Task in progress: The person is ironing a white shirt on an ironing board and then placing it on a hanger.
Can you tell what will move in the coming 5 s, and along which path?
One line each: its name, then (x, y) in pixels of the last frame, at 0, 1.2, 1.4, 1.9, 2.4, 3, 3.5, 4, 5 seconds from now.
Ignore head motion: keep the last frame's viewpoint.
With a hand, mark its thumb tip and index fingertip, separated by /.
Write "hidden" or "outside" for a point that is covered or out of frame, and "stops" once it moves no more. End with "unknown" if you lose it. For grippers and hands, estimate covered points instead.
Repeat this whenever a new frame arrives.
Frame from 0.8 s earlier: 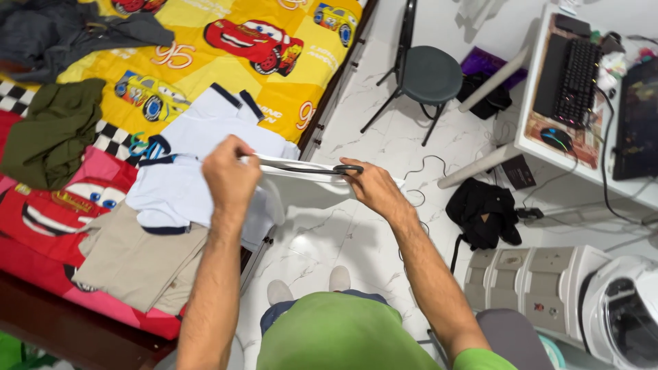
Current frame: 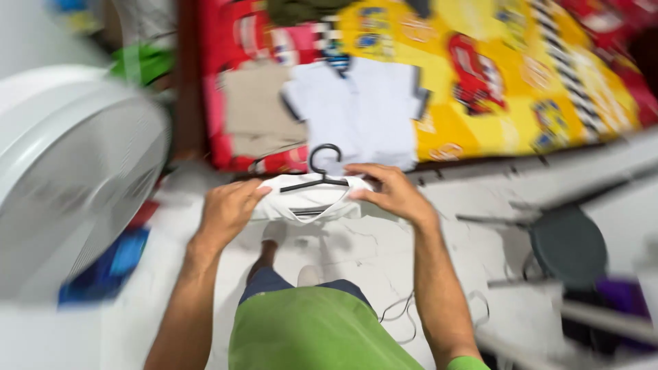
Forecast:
white logo T-shirt on black hanger: (311, 203) (286, 369) outside outside outside outside outside outside (196, 359)
left hand: (267, 190)/(260, 186) outside outside outside outside outside outside outside outside
right hand: (353, 192)/(350, 173) outside outside outside outside outside outside outside outside

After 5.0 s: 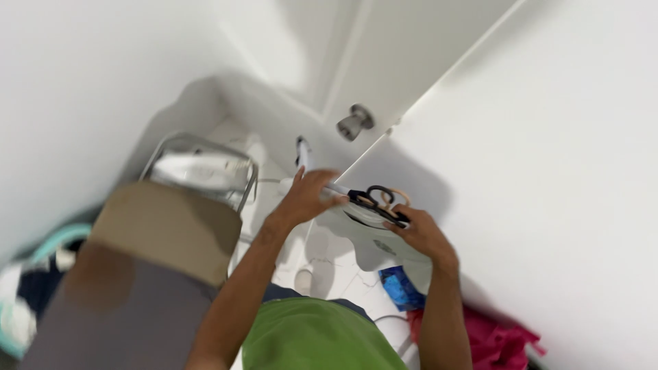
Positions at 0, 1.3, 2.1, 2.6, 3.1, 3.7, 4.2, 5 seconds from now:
white logo T-shirt on black hanger: (365, 228) (222, 324) (222, 324) (222, 324) (210, 344) (276, 284) (312, 222) (341, 198)
navy-trimmed white shirt on peach hanger: (352, 195) (180, 279) (180, 279) (180, 279) outside (251, 265) (299, 209) (348, 165)
grey and tan ironing board: (129, 293) (169, 352) outside outside stops
left hand: (345, 197)/(333, 167) outside outside outside outside (229, 316)/(210, 308) (282, 242)/(257, 238) (324, 175)/(320, 160)
right hand: (386, 224)/(392, 220) (271, 217)/(276, 212) (254, 272)/(255, 268) (240, 304)/(253, 297) (194, 346)/(181, 319) (297, 261)/(295, 253) (367, 205)/(376, 201) (388, 189)/(395, 183)

